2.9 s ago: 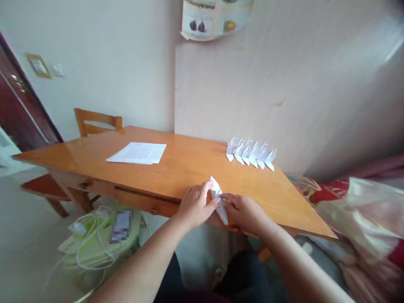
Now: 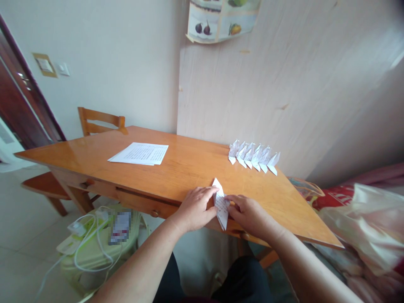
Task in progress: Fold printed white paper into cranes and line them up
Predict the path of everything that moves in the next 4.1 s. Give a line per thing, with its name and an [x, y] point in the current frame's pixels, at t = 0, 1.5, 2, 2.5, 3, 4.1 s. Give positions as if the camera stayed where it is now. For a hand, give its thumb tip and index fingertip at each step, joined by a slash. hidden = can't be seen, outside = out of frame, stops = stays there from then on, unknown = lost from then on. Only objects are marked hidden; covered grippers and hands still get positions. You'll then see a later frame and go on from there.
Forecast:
left hand: [215, 207]/[222, 191] [212, 210]/[217, 196] [221, 201]/[218, 194] [220, 203]/[218, 194] [218, 204]/[213, 179] [218, 205]/[218, 190]
right hand: [231, 207]/[225, 207] [226, 211]/[223, 209] [227, 201]/[226, 210] [223, 206]/[221, 200] [227, 195]/[230, 202] [226, 193]/[225, 182]

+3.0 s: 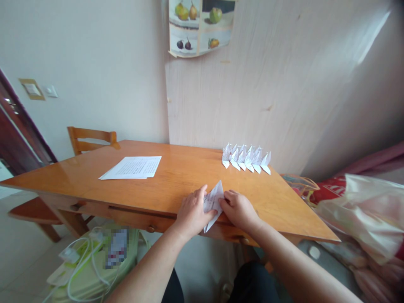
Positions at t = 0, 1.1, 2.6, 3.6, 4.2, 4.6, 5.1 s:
left hand: [214, 211]/[207, 186] [214, 212]/[213, 197] [202, 204]/[208, 206] [207, 206]/[215, 207] [213, 214]/[216, 216] [214, 210]/[211, 217] [210, 207]/[211, 209]
right hand: [222, 201]/[225, 208] [222, 199]/[220, 188] [233, 205]/[224, 190] [230, 209]/[227, 208] [227, 216]/[228, 219] [226, 212]/[229, 220] [227, 208]/[230, 212]

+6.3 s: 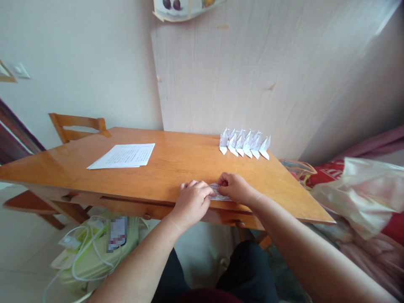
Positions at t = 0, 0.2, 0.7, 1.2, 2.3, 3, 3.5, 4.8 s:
partly folded white paper crane: [217, 193] [218, 192] [219, 196] [219, 194] [217, 203] [215, 199] [214, 199] [214, 196]
left hand: [207, 197]/[215, 198] [208, 196]/[215, 198] [213, 193]/[212, 197] [221, 202]/[214, 198] [211, 206]/[216, 195] [207, 198]/[215, 199] [207, 204]/[213, 198] [207, 200]/[206, 201]
right hand: [222, 189]/[221, 187] [224, 187]/[222, 187] [231, 195]/[228, 194] [230, 197]/[228, 195] [231, 196]/[227, 196] [224, 195]/[218, 192] [219, 207]/[216, 197] [221, 203]/[219, 203]

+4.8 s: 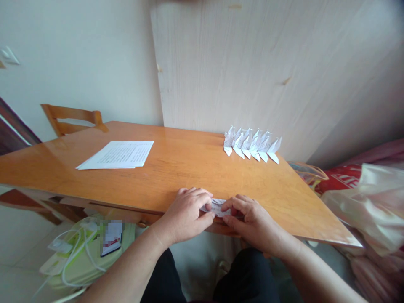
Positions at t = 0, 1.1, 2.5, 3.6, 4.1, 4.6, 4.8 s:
left hand: [210, 212]/[210, 213] [211, 206]/[210, 210] [209, 207]/[208, 210] [212, 206]/[222, 204] [212, 206]/[221, 205] [210, 204]/[215, 202] [204, 200]/[209, 202]
right hand: [226, 216]/[224, 216] [225, 208]/[231, 217] [226, 210]/[231, 214] [241, 214]/[248, 217] [227, 231]/[218, 207] [216, 241]/[215, 209] [216, 242]/[216, 209]

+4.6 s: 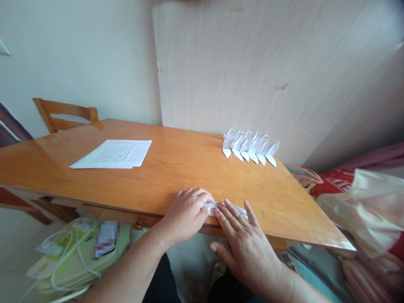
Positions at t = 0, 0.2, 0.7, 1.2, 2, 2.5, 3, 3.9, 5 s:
partly folded white paper crane: [214, 208] [213, 208] [211, 208] [211, 208] [213, 208] [220, 206] [227, 208] [222, 207] [228, 261]
left hand: [209, 206]/[214, 205] [203, 202]/[208, 204] [203, 209]/[202, 212] [206, 209]/[210, 198] [208, 223]/[192, 195] [238, 237]/[222, 198] [237, 234]/[222, 200] [220, 226]/[221, 200] [244, 267]/[240, 234]
right hand: [214, 244]/[214, 211] [214, 245]/[215, 211] [217, 246]/[215, 211] [218, 247]/[213, 212] [219, 247]/[215, 211] [220, 243]/[215, 211] [235, 246]/[232, 213] [218, 242]/[224, 205] [266, 267]/[250, 244]

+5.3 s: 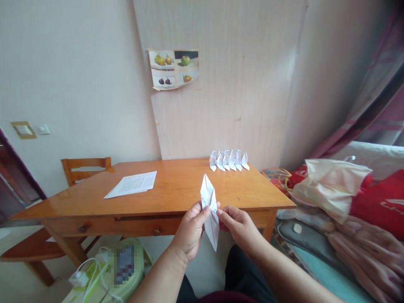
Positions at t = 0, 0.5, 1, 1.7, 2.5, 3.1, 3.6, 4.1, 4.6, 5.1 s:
partly folded white paper crane: [210, 211] [208, 222] [207, 225] [208, 228] [209, 229] [213, 225] [217, 223] [216, 224] [216, 226] [218, 227]
left hand: [213, 206]/[215, 199] [209, 208]/[213, 206] [208, 211]/[213, 209] [211, 215]/[216, 214] [212, 216]/[215, 213] [205, 207]/[216, 209] [212, 216]/[216, 207] [213, 218]/[216, 206] [214, 221]/[210, 199] [215, 220]/[216, 215]
right hand: [218, 210]/[219, 221] [215, 216]/[216, 227] [215, 222]/[219, 230] [218, 234]/[219, 231] [218, 229]/[218, 225] [219, 219]/[223, 231] [221, 217]/[226, 227] [220, 218]/[224, 228] [220, 219]/[224, 229] [223, 217]/[223, 225]

